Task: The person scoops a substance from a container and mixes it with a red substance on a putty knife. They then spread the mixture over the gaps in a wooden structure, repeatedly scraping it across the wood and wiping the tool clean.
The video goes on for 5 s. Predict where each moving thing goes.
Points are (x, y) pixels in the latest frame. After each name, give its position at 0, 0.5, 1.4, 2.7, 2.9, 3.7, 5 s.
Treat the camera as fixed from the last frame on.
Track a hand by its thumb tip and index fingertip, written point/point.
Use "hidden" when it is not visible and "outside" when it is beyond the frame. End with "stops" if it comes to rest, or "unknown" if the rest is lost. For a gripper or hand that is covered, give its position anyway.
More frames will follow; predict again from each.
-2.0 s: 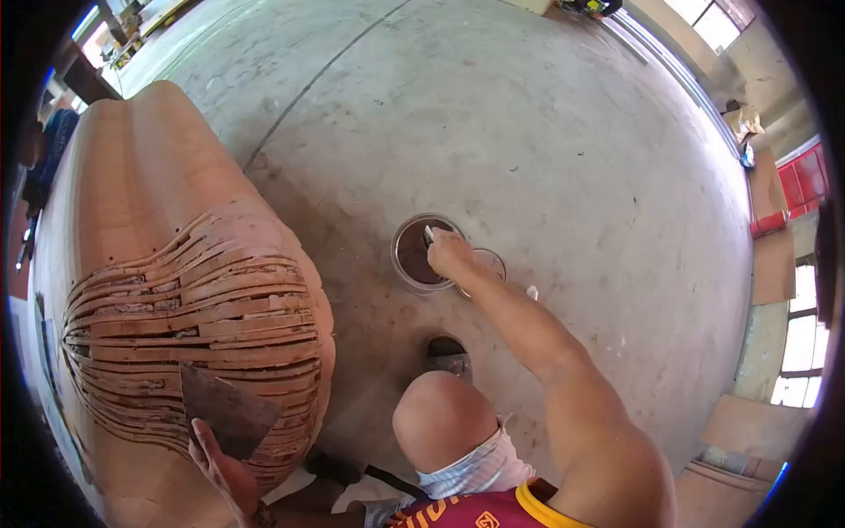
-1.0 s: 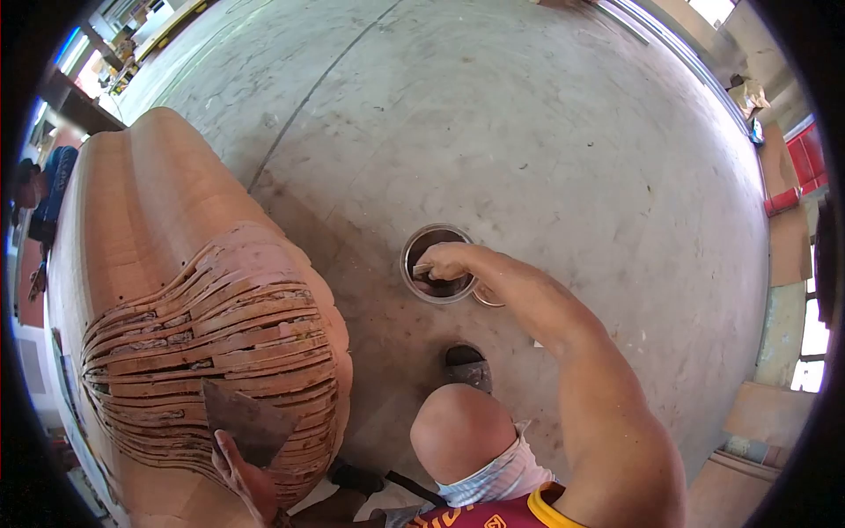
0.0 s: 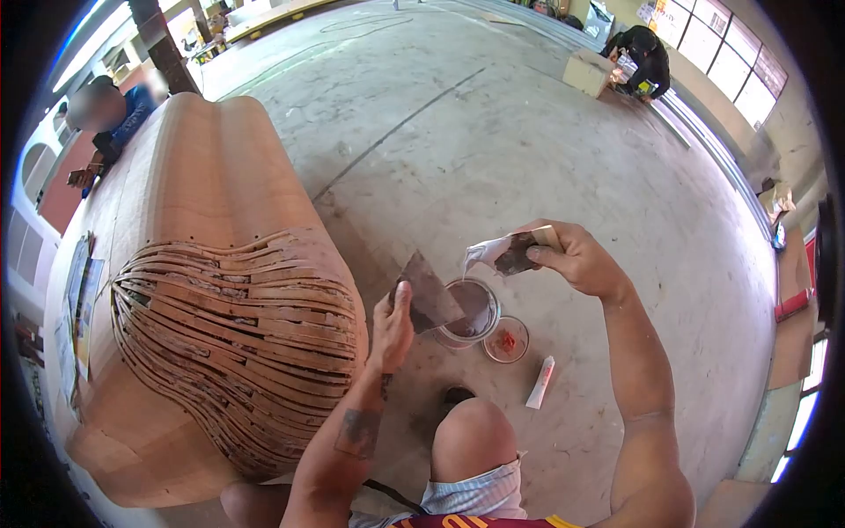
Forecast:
wide metal scraper plate: (428, 296) (410, 355) (332, 513) (327, 522) (325, 525) (331, 418) (326, 379)
putty knife with wooden grip: (512, 251) (491, 349) (394, 527) (376, 495) (400, 436) (578, 355) (521, 350)
left hand: (404, 285)/(411, 306) (353, 349)/(390, 335) (287, 510)/(314, 491) (279, 518)/(305, 505) (277, 522)/(301, 506) (304, 422)/(309, 405) (305, 380)/(303, 369)
right hand: (531, 254)/(513, 241) (518, 367)/(508, 340) outside (384, 494)/(351, 489) (414, 441)/(393, 430) (590, 358)/(587, 349) (527, 356)/(517, 349)

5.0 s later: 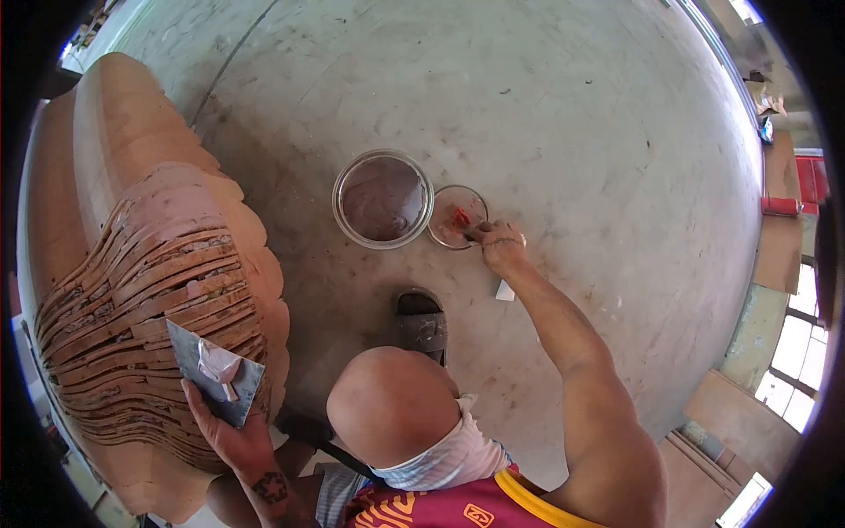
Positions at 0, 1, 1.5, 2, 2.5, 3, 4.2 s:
wide metal scraper plate: (214, 372) outside outside outside outside outside outside
putty knife with wooden grip: (478, 234) outside outside outside hidden outside outside
left hand: (188, 394)/(189, 368) outside outside outside outside outside outside

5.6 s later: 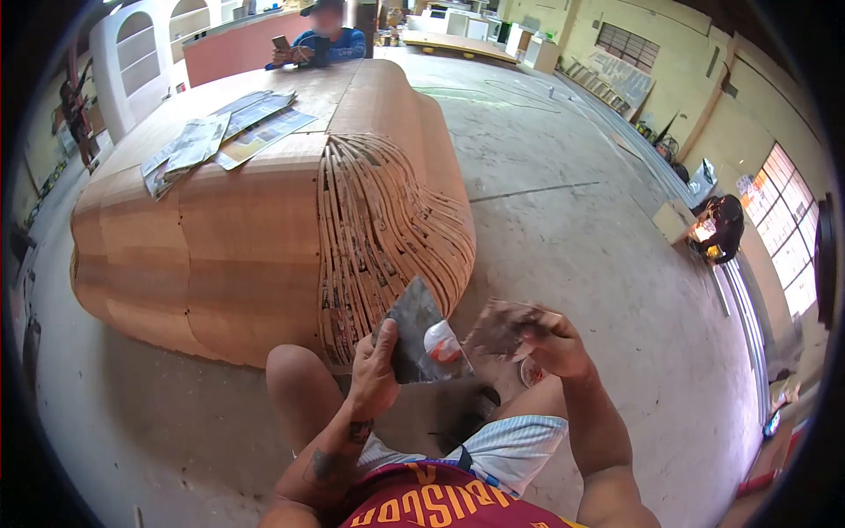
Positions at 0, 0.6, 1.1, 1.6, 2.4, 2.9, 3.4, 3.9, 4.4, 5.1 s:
wide metal scraper plate: (420, 334) (424, 329) (429, 333) (421, 321) (398, 325) (396, 323) (402, 323) (405, 314) (400, 318) (416, 314)
putty knife with wooden grip: (503, 331) (484, 349) (461, 348) (487, 341) (429, 338) (425, 332) (440, 324) (463, 324) (467, 331) (477, 345)
left hand: (387, 322)/(417, 322) (407, 335)/(420, 349) (392, 323)/(424, 320) (381, 315)/(412, 312) (380, 325)/(405, 340) (379, 327)/(402, 336) (387, 322)/(411, 332) (366, 310)/(395, 301) (361, 313)/(390, 308) (401, 324)/(403, 349)
right hand: (523, 329)/(509, 309) (494, 352)/(482, 339) (478, 370)/(470, 350) (499, 367)/(491, 340) (453, 359)/(430, 330) (447, 351)/(425, 322) (460, 353)/(434, 340) (470, 335)/(463, 307) (493, 344)/(470, 327) (484, 340)/(481, 326)

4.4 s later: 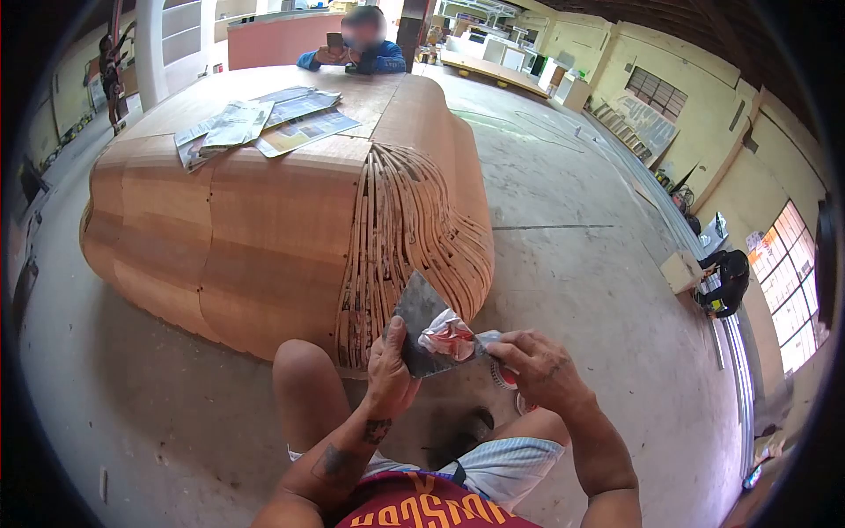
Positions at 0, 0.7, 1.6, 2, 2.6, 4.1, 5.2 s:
wide metal scraper plate: (430, 327) (451, 325) (454, 340) (454, 338) (435, 331) (436, 334) (446, 323)
putty knife with wooden grip: (491, 347) (497, 362) (486, 349) (501, 364) (469, 336) (494, 339) (507, 367)
left hand: (395, 317)/(422, 316) (437, 331)/(432, 356) (419, 323)/(451, 325) (418, 325)/(446, 323) (420, 325)/(439, 347) (400, 325)/(431, 315) (420, 328)/(430, 345)
right hand: (512, 363)/(496, 343) (505, 358)/(502, 345) (498, 372)/(499, 351) (515, 379)/(506, 350) (487, 367)/(469, 336) (500, 356)/(497, 325) (518, 373)/(506, 355)

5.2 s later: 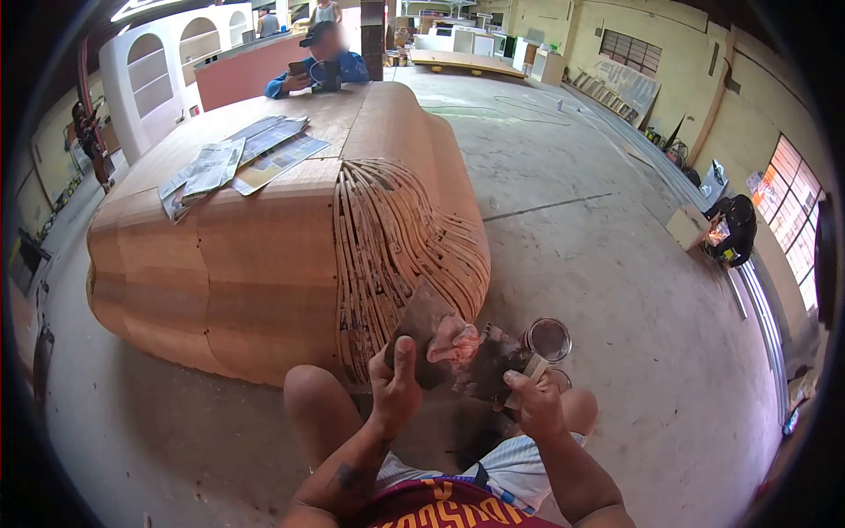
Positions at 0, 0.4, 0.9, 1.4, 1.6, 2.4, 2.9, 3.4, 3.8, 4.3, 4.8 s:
wide metal scraper plate: (428, 333) (454, 367) (447, 356) (443, 339) (464, 350) (428, 330) (414, 328) (402, 327) (406, 327) (403, 326) (395, 328)
putty knife with wooden grip: (499, 368) (504, 349) (492, 366) (521, 379) (516, 372) (494, 350) (454, 343) (426, 341) (420, 337) (462, 321) (455, 336)
left hand: (401, 342)/(417, 356) (441, 376)/(452, 378) (408, 346)/(437, 340) (411, 341)/(434, 359) (449, 363)/(453, 378) (391, 327)/(421, 325) (396, 330)/(420, 337) (384, 331)/(410, 344) (386, 328)/(410, 345) (370, 325)/(399, 315) (354, 327)/(387, 313)
right hand: (511, 372)/(497, 356) (509, 353)/(499, 338) (494, 388)/(491, 359) (536, 383)/(527, 376) (523, 375)/(511, 369) (511, 373)/(500, 351) (469, 368)/(451, 333) (451, 365)/(424, 333) (448, 364)/(422, 334) (468, 334)/(443, 300) (461, 360)/(453, 327)

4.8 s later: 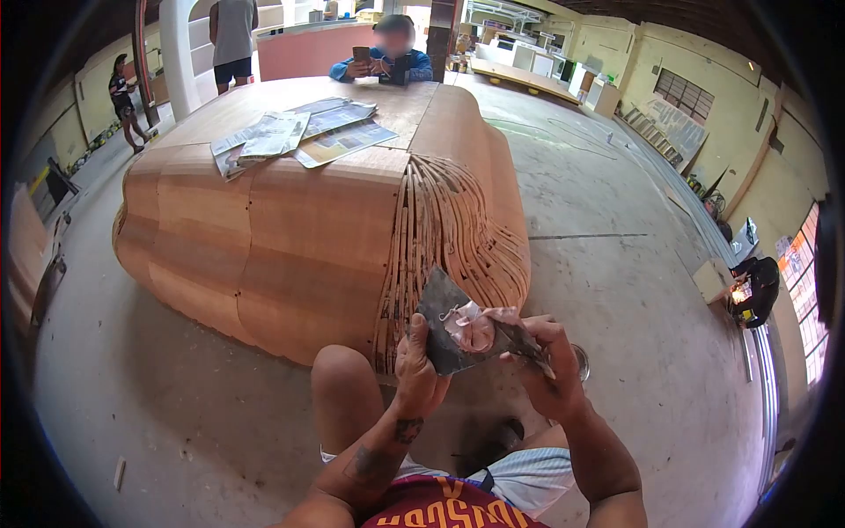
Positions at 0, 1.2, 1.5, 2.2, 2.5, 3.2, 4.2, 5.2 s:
wide metal scraper plate: (454, 323) (496, 342) (480, 347) (476, 344) (482, 336) (523, 360) (519, 345) (425, 145)
putty knife with wooden grip: (518, 338) (537, 351) (536, 367) (519, 360) (541, 363) (581, 351) (540, 382) (587, 317)
left hand: (415, 316)/(448, 308) (478, 356)/(479, 360) (450, 340)/(473, 351) (445, 331)/(471, 332) (447, 324)/(471, 326) (508, 366)/(499, 375) (506, 348)/(498, 362) (430, 133)/(410, 135)
right hand: (518, 362)/(519, 329) (540, 353)/(534, 337) (527, 373)/(536, 356) (519, 383)/(522, 353) (550, 379)/(551, 360) (581, 354)/(573, 340) (553, 380)/(543, 369) (595, 319)/(590, 313)

